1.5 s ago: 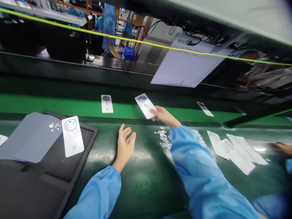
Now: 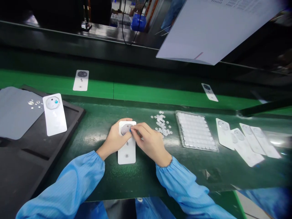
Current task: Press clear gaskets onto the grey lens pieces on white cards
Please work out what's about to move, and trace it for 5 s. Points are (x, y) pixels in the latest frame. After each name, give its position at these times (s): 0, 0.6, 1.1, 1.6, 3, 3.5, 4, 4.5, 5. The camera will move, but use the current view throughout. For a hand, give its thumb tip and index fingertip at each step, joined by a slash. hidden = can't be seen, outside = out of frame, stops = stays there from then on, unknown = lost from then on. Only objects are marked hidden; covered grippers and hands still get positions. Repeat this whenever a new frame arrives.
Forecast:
white card with grey lens piece: (127, 143) (128, 141) (138, 140) (140, 144) (139, 153) stops
left hand: (131, 134)/(132, 121) (131, 131)/(127, 116) (137, 130)/(128, 113) (137, 129)/(128, 113) (144, 145)/(146, 138) (144, 146)/(146, 140) (144, 148)/(145, 133) (143, 145)/(136, 117) (144, 146)/(131, 115)
right hand: (133, 130)/(131, 130) (162, 135)/(160, 138) (236, 202)/(225, 196) (165, 147)/(161, 140) (148, 142)/(144, 145) (148, 144)/(144, 147) (146, 143)/(144, 147) (142, 142)/(140, 145) (142, 142)/(140, 146)

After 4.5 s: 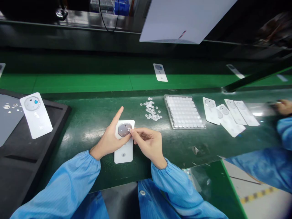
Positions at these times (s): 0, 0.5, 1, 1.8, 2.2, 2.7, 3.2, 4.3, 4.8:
white card with grey lens piece: (124, 142) (124, 142) (126, 141) (89, 55) stops
white card with grey lens piece: (36, 115) (36, 115) (36, 115) (29, 112) (112, 131) (113, 135) (117, 140) (123, 141) (123, 140)
left hand: (131, 134)/(122, 108) (132, 134)/(117, 106) (129, 128)/(114, 108) (46, 113)/(36, 106) (118, 119)/(114, 116) (120, 122)/(116, 115) (123, 126)/(121, 118) (130, 130)/(122, 116) (129, 128)/(120, 115)
right hand: (130, 131)/(129, 135) (129, 131)/(129, 135) (132, 127)/(128, 130) (92, 114)/(92, 112) (114, 141)/(115, 145) (126, 129)/(123, 130) (129, 128)/(122, 125) (149, 126)/(147, 130) (220, 175)/(206, 178)

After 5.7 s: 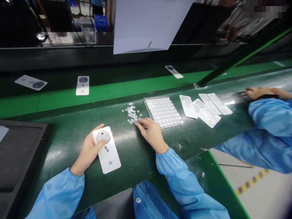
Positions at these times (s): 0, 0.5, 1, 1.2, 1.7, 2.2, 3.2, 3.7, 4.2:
white card with grey lens piece: (107, 150) (111, 150) (115, 152) (115, 151) (116, 151) (116, 151) (91, 93) (82, 80) (82, 80)
small clear gasket: (135, 122) (125, 130) (112, 140) (112, 140) (109, 139) (107, 139) hidden hidden hidden
left hand: (109, 138)/(102, 125) (108, 141)/(108, 131) (112, 142)/(115, 138) (112, 142)/(114, 137) (112, 143)/(99, 121) (110, 145)/(90, 123) (69, 95)/(53, 89) unknown
right hand: (136, 123)/(135, 123) (124, 128)/(127, 134) (111, 139)/(115, 146) (111, 139)/(114, 145) (108, 138)/(111, 143) (106, 139)/(114, 143) (84, 91)/(90, 102) (99, 120)/(98, 121) (99, 114)/(97, 115)

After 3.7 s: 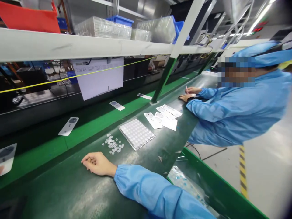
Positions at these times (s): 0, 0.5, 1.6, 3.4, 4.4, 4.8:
white card with grey lens piece: hidden hidden (73, 194) (77, 195) (81, 200) (81, 201)
small clear gasket: hidden hidden hidden hidden (103, 167) (94, 180)
right hand: (82, 166)/(81, 166) (79, 160)/(79, 161) (88, 185)/(88, 183) (179, 169)/(178, 166) (103, 166)/(105, 171) (93, 180)/(96, 186)

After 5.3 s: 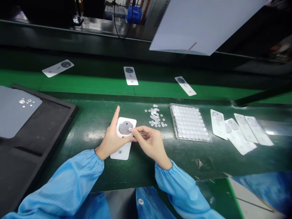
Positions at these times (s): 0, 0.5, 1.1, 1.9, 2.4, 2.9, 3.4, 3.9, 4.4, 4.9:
white card with grey lens piece: (123, 139) (123, 139) (127, 139) (85, 72) (58, 70) stops
white card with grey lens piece: (131, 75) (131, 75) (131, 75) (131, 75) (115, 66) (118, 56) (130, 142) (121, 142) (119, 145) (119, 145)
left hand: (137, 139)/(118, 107) (136, 140)/(114, 107) (133, 128)/(122, 112) (92, 64)/(88, 64) (112, 73)/(106, 69) (113, 70)/(109, 68) (132, 131)/(129, 125) (125, 129)/(125, 131) (126, 133)/(124, 135) (123, 135)/(123, 136)
right hand: (131, 130)/(131, 134) (130, 129)/(130, 133) (135, 127)/(133, 130) (133, 127)/(128, 130) (135, 123)/(128, 127) (138, 120)/(130, 122) (127, 139)/(121, 140) (126, 137)/(126, 145) (128, 134)/(123, 130) (127, 133)/(124, 133)

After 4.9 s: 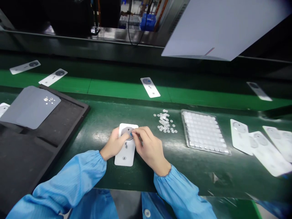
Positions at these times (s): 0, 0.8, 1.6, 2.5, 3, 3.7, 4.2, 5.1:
white card with grey lens piece: (126, 145) (131, 144) (129, 144) (131, 147) (131, 147) (131, 147) (132, 149) (139, 82)
white card with grey lens piece: (150, 87) (150, 87) (150, 87) (150, 87) (150, 87) (150, 87) (150, 87) (142, 112)
small clear gasket: hidden hidden (172, 128) (140, 138) (139, 136) (137, 136) hidden hidden
left hand: (130, 136)/(131, 136) (132, 132)/(133, 127) (134, 133)/(134, 129) (139, 141)/(145, 137) (139, 142)/(138, 124) (139, 142)/(130, 116) (140, 143)/(124, 115) unknown
right hand: (135, 134)/(132, 134) (228, 200)/(220, 197) (173, 129)/(171, 132) (141, 139)/(139, 143) (141, 137)/(139, 141) (138, 137)/(136, 140) (136, 138)/(142, 139) (138, 103)/(138, 105)

